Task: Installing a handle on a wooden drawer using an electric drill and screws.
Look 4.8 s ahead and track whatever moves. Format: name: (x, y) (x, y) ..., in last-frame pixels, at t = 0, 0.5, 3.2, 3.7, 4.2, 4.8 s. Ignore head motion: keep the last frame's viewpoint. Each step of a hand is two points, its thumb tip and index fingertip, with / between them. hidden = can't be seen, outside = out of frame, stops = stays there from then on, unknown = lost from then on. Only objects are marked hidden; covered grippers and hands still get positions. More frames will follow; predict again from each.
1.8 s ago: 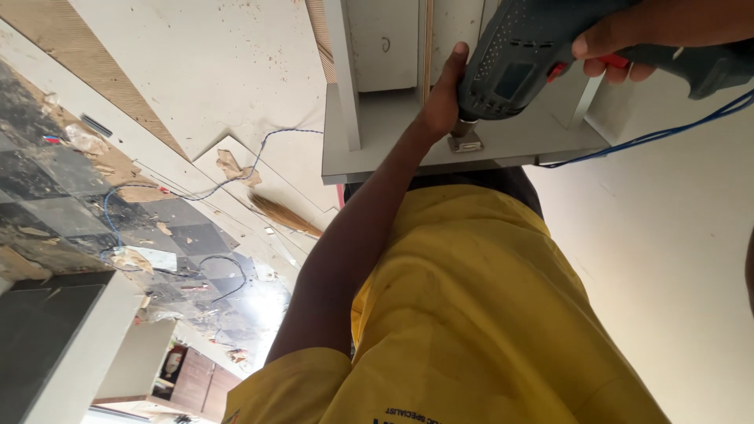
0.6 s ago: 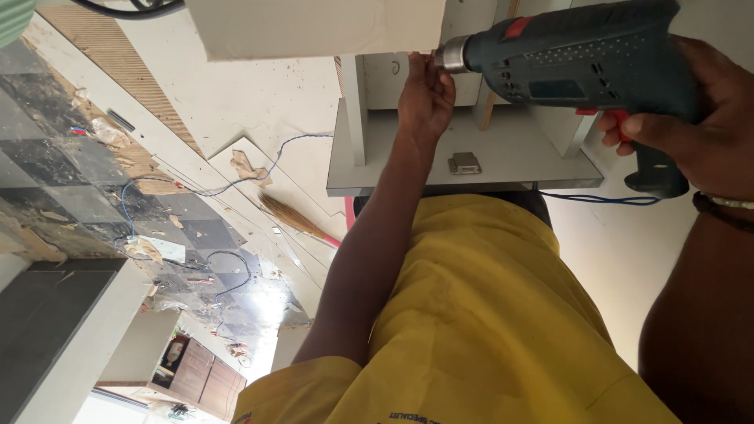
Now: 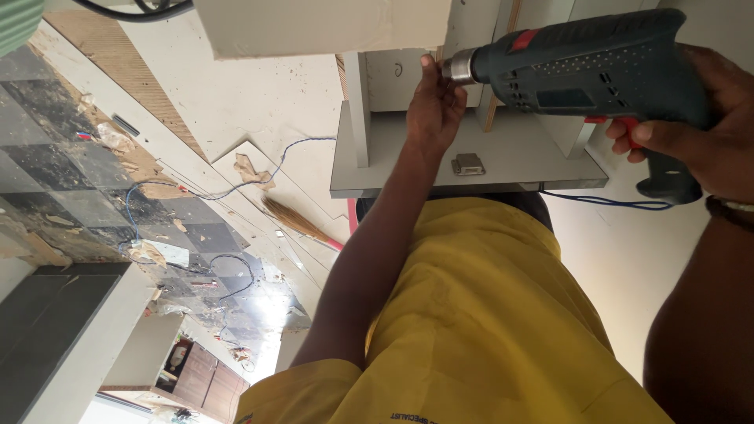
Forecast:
dark green electric drill: (589, 68) (581, 72) (506, 47) (505, 46) (519, 55) (554, 129)
small screw: (438, 68) (453, 125) hidden hidden hidden hidden
left hand: (418, 63)/(444, 66) (457, 127)/(460, 126) (507, 15)/(498, 34) (503, 26)/(498, 37) (491, 68)/(494, 67) (531, 138)/(504, 108)
right hand: (632, 115)/(631, 64) (623, 100)/(623, 73) unknown

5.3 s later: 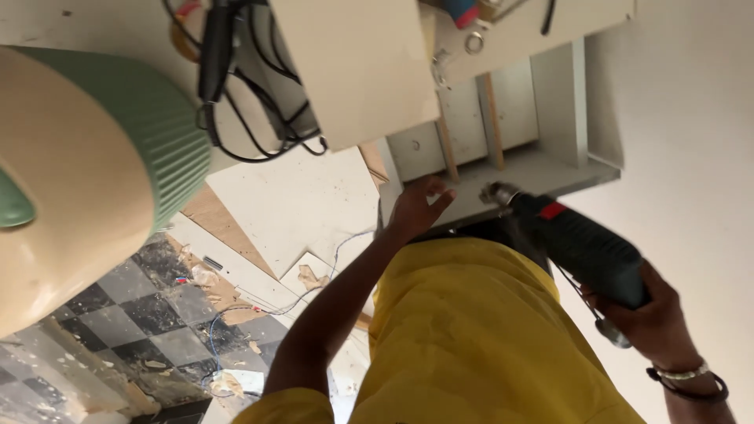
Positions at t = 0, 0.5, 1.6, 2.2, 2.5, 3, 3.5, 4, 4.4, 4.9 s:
dark green electric drill: (587, 251) (647, 276) (539, 148) (503, 140) (504, 138) (497, 140) (492, 140) stops
left hand: (453, 194)/(443, 189) (481, 168)/(474, 168) (498, 163)/(508, 157) (468, 153)/(486, 170) (468, 152)/(487, 167) (464, 147)/(476, 169) (463, 148)/(481, 165) (461, 149)/(477, 166) (461, 151)/(474, 172) (457, 155)/(464, 176)
right hand: (590, 297)/(602, 264) (651, 330)/(683, 289) (557, 169)/(553, 148) unknown

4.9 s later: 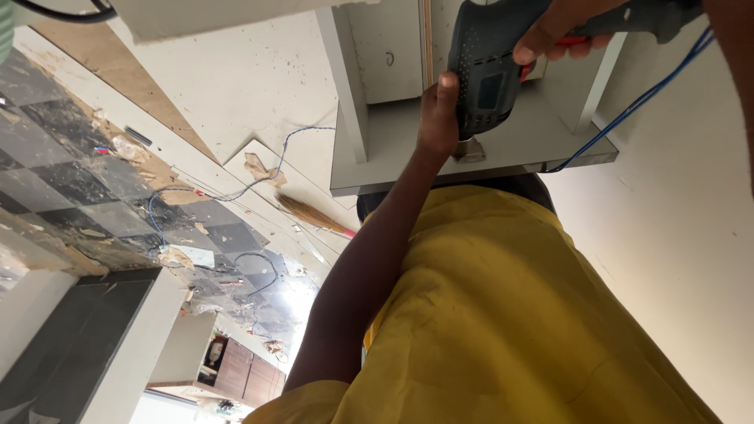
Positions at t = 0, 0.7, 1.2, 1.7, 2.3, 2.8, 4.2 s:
dark green electric drill: (492, 61) (541, 144) (542, 273) (590, 331) (530, 259) hidden (502, 246)
grey wooden drawer with dividers: (454, 80) (454, 80) (454, 80) (483, 41) (459, 25) (446, 25) (464, 42)
left hand: (446, 78)/(453, 108) (492, 149)/(478, 128) (525, 296)/(536, 228) (445, 198)/(437, 148) (429, 194)/(418, 169) (441, 216)/(422, 188) outside

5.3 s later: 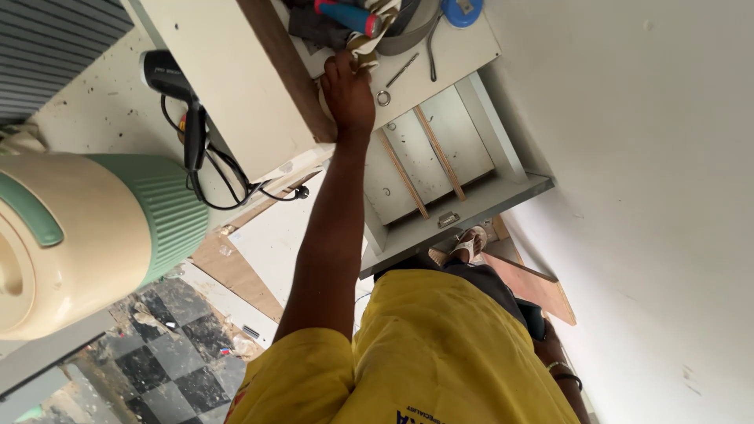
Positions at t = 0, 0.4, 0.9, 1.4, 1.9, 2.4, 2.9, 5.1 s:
dark green electric drill: (531, 320) (531, 310) (585, 275) (546, 232) (552, 209) (516, 209) (502, 215) (412, 140)
roll of masking tape: (324, 94) (324, 94) (324, 94) (324, 94) (345, 104) (371, 84) stops
left hand: (364, 75)/(363, 75) (354, 80)/(355, 78) (358, 80)/(357, 76) (365, 75)/(360, 71) (390, 112)/(398, 116) (408, 171)/(412, 165) (408, 181)/(415, 178) (408, 172)/(409, 157)
right hand: (519, 333)/(541, 315) (528, 332)/(548, 313) (596, 328)/(601, 291) (554, 295)/(570, 250) (567, 269)/(575, 215) (540, 266)/(537, 212) (531, 264)/(519, 220) (458, 119)/(457, 115)

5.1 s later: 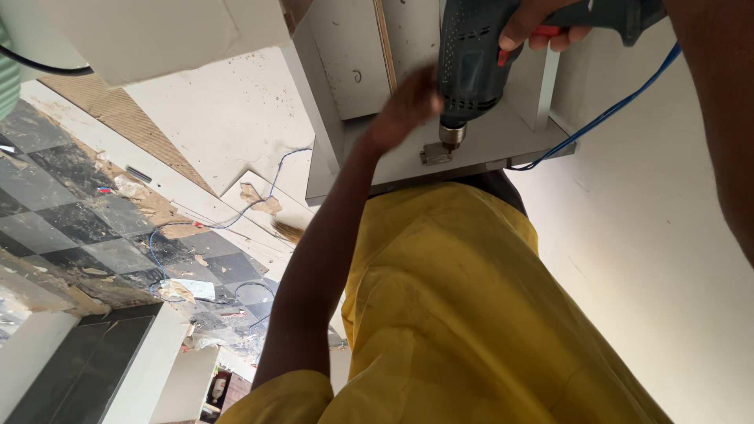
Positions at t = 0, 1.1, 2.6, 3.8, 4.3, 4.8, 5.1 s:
dark green electric drill: (477, 57) (487, 60) (591, 268) (561, 255) (559, 264) (546, 251) (532, 258)
grey wooden drawer with dividers: (422, 77) (422, 77) outside outside outside outside outside
left hand: (446, 103)/(444, 66) (451, 48)/(471, 66) (488, 66)/(466, 65) outside outside (522, 40)/outside (535, 67)/outside

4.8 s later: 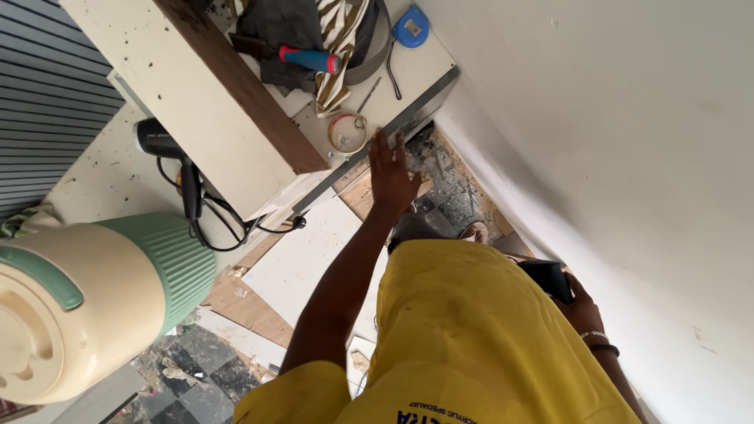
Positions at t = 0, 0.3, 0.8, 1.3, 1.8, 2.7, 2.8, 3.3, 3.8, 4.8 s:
dark green electric drill: (547, 279) (549, 293) (565, 305) (558, 303) (562, 302) (557, 292) (558, 294) (553, 269) (548, 244) (395, 403)
grey wooden drawer with dividers: (383, 134) (386, 133) (397, 154) (401, 157) (403, 160) (391, 149) (389, 143) (403, 153) stops
left hand: (420, 172)/(396, 133) (434, 178)/(404, 145) (432, 184)/(408, 162) (412, 187)/(413, 180) (399, 197)/(399, 200) (393, 183)/(392, 172) (389, 173)/(386, 162) (363, 189)/(353, 192) (411, 247)/(415, 245) (358, 409)/(368, 389)
right hand: (549, 299)/(565, 275) (552, 308)/(569, 286) (561, 319)/(573, 297) (557, 316)/(569, 294) (560, 320)/(570, 300) (561, 311)/(571, 287) (560, 312)/(571, 288) (553, 313)/(563, 289) (560, 258)/(563, 226) (433, 414)/(395, 387)

